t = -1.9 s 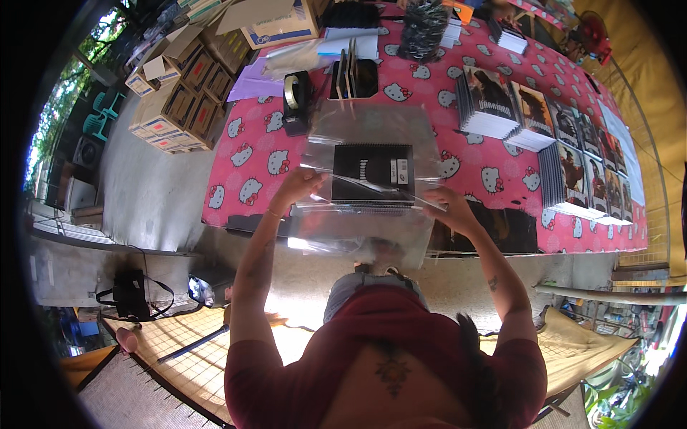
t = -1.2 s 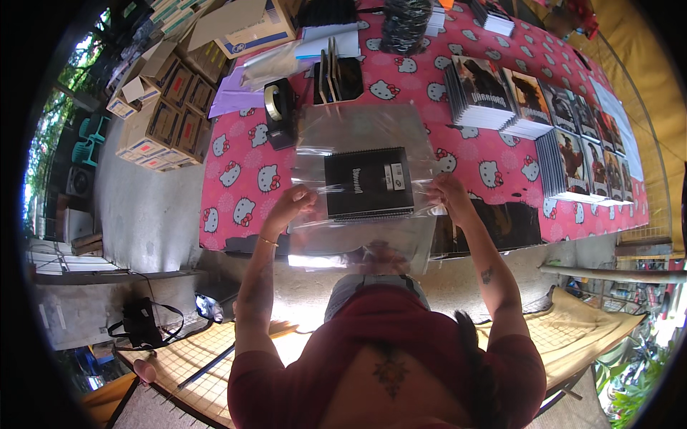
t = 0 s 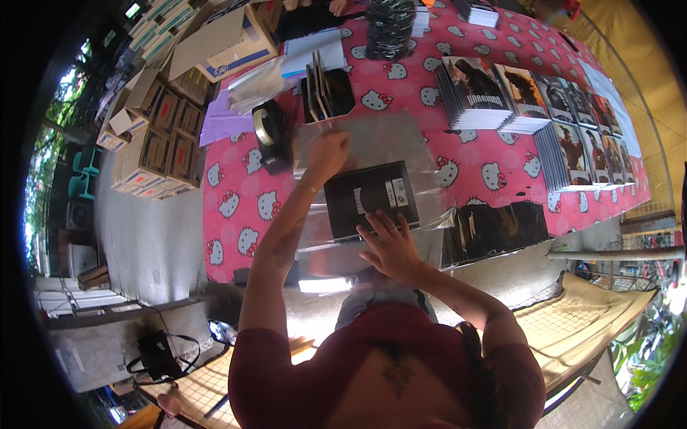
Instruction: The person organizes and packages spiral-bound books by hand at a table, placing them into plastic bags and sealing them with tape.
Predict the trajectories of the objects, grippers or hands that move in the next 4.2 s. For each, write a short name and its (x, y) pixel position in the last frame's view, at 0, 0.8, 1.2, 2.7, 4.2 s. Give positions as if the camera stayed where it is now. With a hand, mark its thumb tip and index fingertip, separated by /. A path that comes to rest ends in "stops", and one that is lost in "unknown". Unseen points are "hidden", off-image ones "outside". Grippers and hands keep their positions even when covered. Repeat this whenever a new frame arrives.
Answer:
clear plastic wrapping sheet: (370, 188) (372, 203) stops
left hand: (344, 140)/(343, 139) (364, 197)/(368, 189) (371, 216)/(372, 210) (316, 183)/(327, 191) (372, 216)/(374, 199)
right hand: (365, 254)/(361, 228) (364, 249)/(361, 224) (367, 227)/(369, 203) (381, 204)/(375, 198) (391, 236)/(387, 210)

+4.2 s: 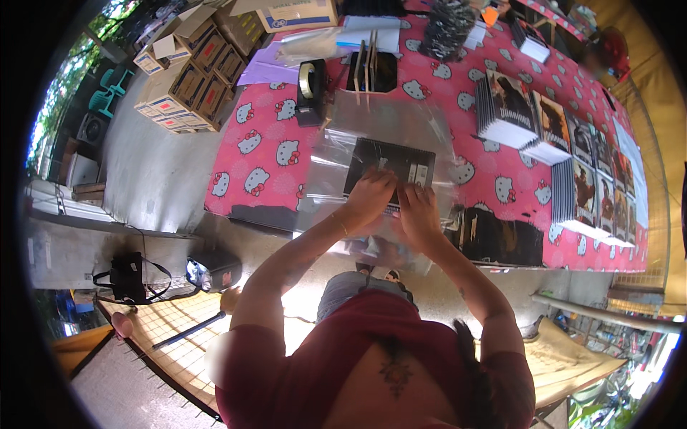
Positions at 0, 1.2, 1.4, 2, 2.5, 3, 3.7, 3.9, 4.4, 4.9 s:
stack of spiral notebooks: (390, 174) (383, 174) (393, 176) (387, 172) (384, 173) (379, 167) (386, 179) (364, 176) (356, 174) (359, 173)
clear plastic wrapping sheet: (386, 177) (379, 175) (391, 176) (387, 175) (384, 173) (379, 157) (386, 155) (364, 162) (353, 160) (358, 158)
left hand: (384, 189)/(390, 174) (294, 125)/(295, 128) (320, 109)/(318, 109) (390, 186)/(373, 190) (398, 217)/(394, 202) (352, 186)/(342, 162) (342, 107)/(337, 100) (291, 101)/(289, 100) (306, 106)/(307, 106) (312, 124)/(314, 116)
right hand: (396, 213)/(401, 186) (396, 217)/(399, 190) (400, 216)/(404, 190) (393, 215)/(399, 191) (391, 161)/(394, 150) (423, 173)/(417, 145) (431, 117)/(428, 105) (379, 160)/(379, 136) (344, 179)/(347, 140) (337, 173)/(348, 134)

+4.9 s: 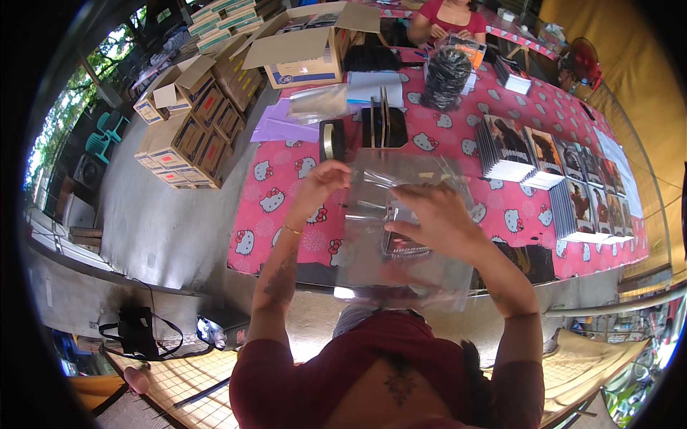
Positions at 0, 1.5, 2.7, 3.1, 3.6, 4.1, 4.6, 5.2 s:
stack of spiral notebooks: (408, 225) (416, 234) (419, 235) (416, 236) (414, 228) stops
clear plastic wrapping sheet: (406, 212) (418, 223) (420, 223) (418, 225) (415, 217) (416, 217) (413, 219) (421, 220)
left hand: (344, 182)/(344, 175) (430, 205)/(439, 176) (409, 227)/(414, 201) (408, 228)/(410, 203) (408, 190)/(408, 189) (324, 164)/(325, 166) (381, 175)/(376, 173) (431, 206)/(421, 182)
right hand: (389, 227)/(393, 192) (435, 246)/(428, 221) (442, 234)/(430, 192) (435, 228)/(435, 215) (434, 208)/(429, 195) (435, 206)/(431, 194) (433, 207)/(429, 192) (435, 211)/(437, 181)

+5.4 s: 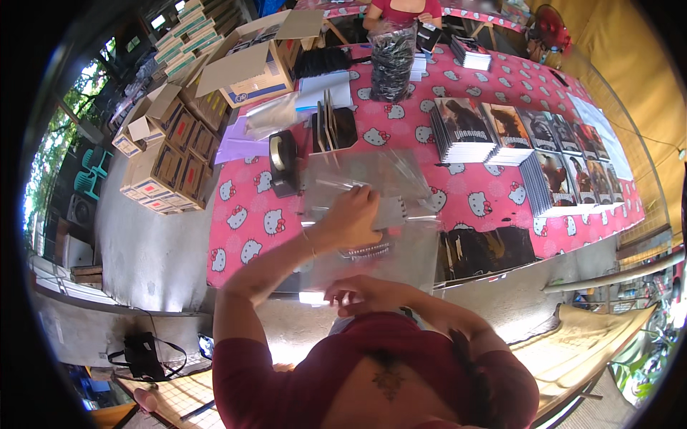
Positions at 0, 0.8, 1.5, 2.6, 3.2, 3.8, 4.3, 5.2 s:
stack of spiral notebooks: (370, 228) (372, 227) (355, 228) (365, 228) (363, 227) (359, 238) (351, 232) (367, 231)
clear plastic wrapping sheet: (370, 226) (369, 215) (353, 216) (358, 214) (362, 213) (355, 224) (347, 219) (367, 218)
left hand: (383, 233)/(372, 192) (335, 200)/(327, 182) (321, 206)/(323, 192) (303, 173)/(304, 171) (298, 163)/(291, 167) (281, 173)/(282, 176) (288, 192)/(286, 182) (368, 200)/(371, 197)
right hand: (345, 295)/(333, 279) (398, 205)/(396, 180) (383, 231)/(378, 221) (336, 191)/(329, 184) (377, 149)/(376, 137) (326, 218)/(338, 204) (323, 218)/(338, 206) (394, 249)/(384, 217)

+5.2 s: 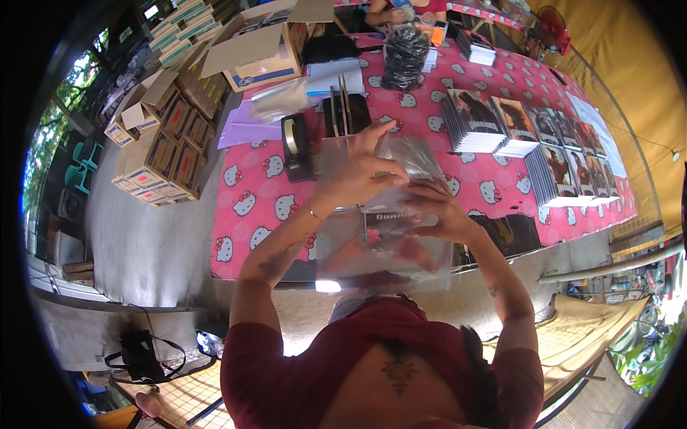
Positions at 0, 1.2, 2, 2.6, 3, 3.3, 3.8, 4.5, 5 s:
stack of spiral notebooks: (393, 214) (394, 209) (402, 231) (391, 210) (392, 213) (395, 208) (393, 211) (393, 209) (231, 191)
clear plastic wrapping sheet: (393, 202) (391, 191) (398, 219) (392, 199) (393, 203) (395, 200) (393, 203) (393, 206) (231, 191)
left hand: (400, 183)/(403, 180) (381, 177)/(385, 165) (376, 213)/(381, 195) (387, 177)/(384, 173) (297, 156)/(295, 154) (286, 161)/(287, 160) (358, 168)/(352, 163) (361, 233)/(349, 196) (224, 202)/(222, 204)
right hand: (419, 233)/(411, 200) (397, 160)/(392, 150) (404, 210)/(401, 200) (404, 189)/(397, 170) (401, 186)/(397, 169) (404, 186)/(399, 171) (405, 186)/(400, 170) (413, 220)/(423, 183) (393, 233)/(389, 216)

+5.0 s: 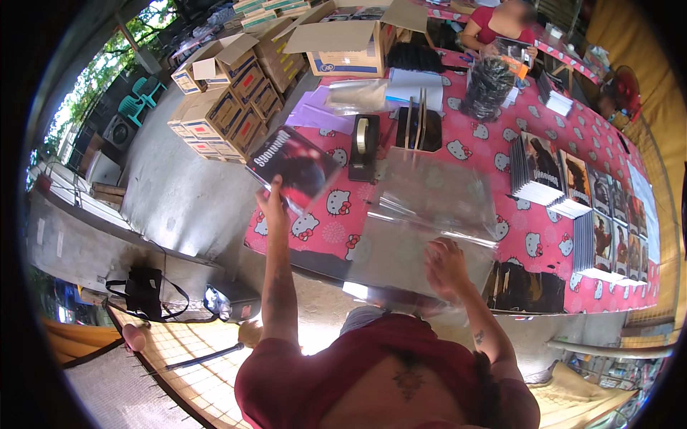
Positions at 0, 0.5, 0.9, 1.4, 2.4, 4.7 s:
stack of spiral notebooks: (293, 168) (310, 150) stops
clear plastic wrapping sheet: (293, 168) (310, 150) stops
Warriors notebook with orange and blue cover: (620, 248) (620, 248) (620, 248) (620, 248) (643, 262) (573, 268)
left hand: (283, 177)/(280, 178) (315, 164)/(302, 165) (398, 229)/(390, 205) (401, 231)/(389, 207) (627, 293)/(638, 281) (601, 263)/(604, 245)
right hand: (435, 258)/(437, 240) (480, 254)/(499, 241) (478, 226)/(494, 214) (471, 232)/(479, 223) (636, 268)/(639, 263) unknown

